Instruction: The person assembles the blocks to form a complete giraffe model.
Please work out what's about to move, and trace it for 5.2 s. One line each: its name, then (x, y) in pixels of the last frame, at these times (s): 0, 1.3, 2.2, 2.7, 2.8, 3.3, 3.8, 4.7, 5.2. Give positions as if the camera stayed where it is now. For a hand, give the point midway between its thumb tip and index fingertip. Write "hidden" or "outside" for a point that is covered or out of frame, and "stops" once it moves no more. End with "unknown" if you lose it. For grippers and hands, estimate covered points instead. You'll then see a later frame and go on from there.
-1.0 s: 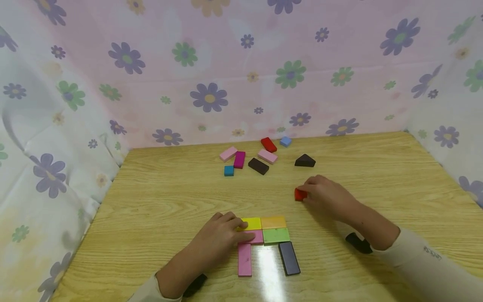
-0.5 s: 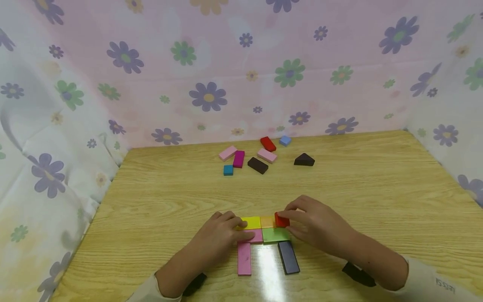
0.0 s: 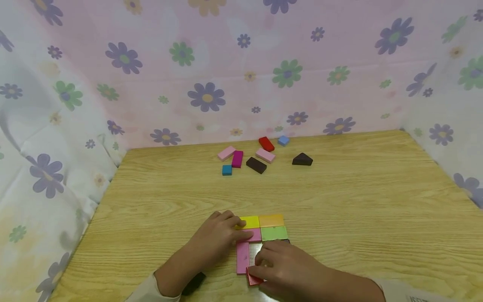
small red square block: (254, 276) (243, 283) stops
teal square block: (226, 169) (226, 169) (226, 169) (226, 169) (226, 169) (227, 171) (231, 175) (265, 191) (288, 196)
right hand: (257, 279) (249, 285) (263, 205) (249, 177) (245, 175) (234, 171) (235, 177) (273, 192) (292, 200)

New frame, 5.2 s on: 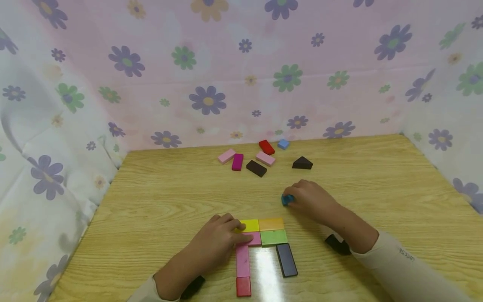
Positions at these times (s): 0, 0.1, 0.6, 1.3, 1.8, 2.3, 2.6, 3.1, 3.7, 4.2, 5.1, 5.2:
teal square block: (288, 200) (289, 203) (289, 237) (292, 288) (291, 289) (291, 287) (292, 287) (293, 287) (294, 283) stops
right hand: (292, 203) (293, 207) (294, 242) (291, 293) (293, 295) (294, 292) (294, 292) (294, 292) (291, 250) (279, 184) (258, 170) (258, 170)

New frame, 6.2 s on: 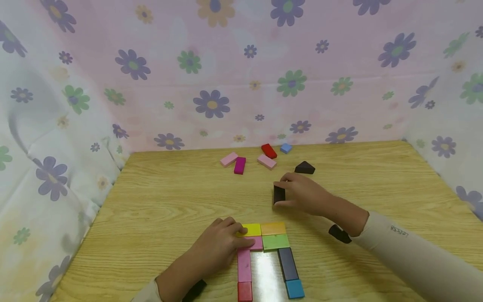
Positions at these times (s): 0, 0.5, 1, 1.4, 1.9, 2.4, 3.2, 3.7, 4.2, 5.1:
dark brown rectangular block: (279, 195) (291, 214) (291, 219) stops
light pink rectangular block: (267, 161) (267, 161) (267, 161) (267, 161) (267, 161) (267, 161) (262, 162) (267, 168) (272, 173) (290, 196)
right hand: (280, 197) (293, 216) (294, 221) (293, 222) (288, 194) (274, 165) (266, 163) (268, 169) (275, 177) (293, 201)

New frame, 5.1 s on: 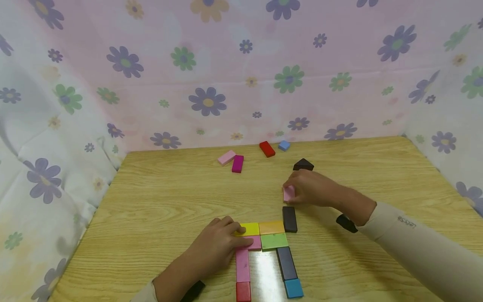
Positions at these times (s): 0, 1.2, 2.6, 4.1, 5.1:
red rectangular block: (267, 148) (267, 148) (265, 149) (283, 163) (292, 175)
right hand: (291, 199) (292, 197) (271, 151) (285, 164) (295, 177)

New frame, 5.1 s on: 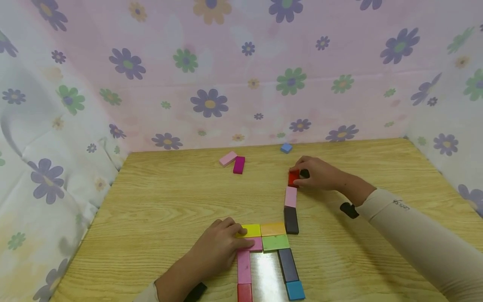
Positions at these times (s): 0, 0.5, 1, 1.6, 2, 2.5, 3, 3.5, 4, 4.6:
magenta rectangular block: (239, 164) (239, 164) (239, 164) (239, 164) (238, 166) (240, 168) (264, 156) (291, 158) (297, 161) (296, 162)
right hand: (297, 178) (297, 179) (295, 178) (255, 165) (241, 168) (244, 172) (266, 160) (293, 161) (299, 163) (301, 163)

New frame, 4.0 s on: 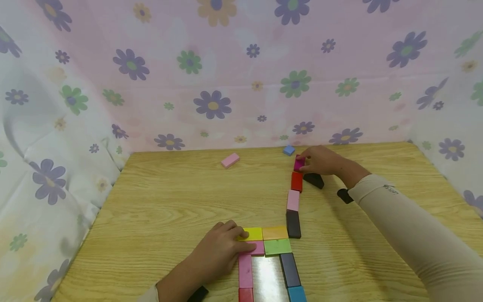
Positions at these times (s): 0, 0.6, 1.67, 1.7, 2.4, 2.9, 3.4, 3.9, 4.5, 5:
light blue square block: (289, 150) (289, 150) (288, 151) (288, 151) (289, 151) (301, 149) (304, 153) stops
right hand: (302, 166) (304, 166) (292, 153) (292, 153) (292, 151) (303, 150) (308, 153) (308, 152) (317, 164) (319, 177)

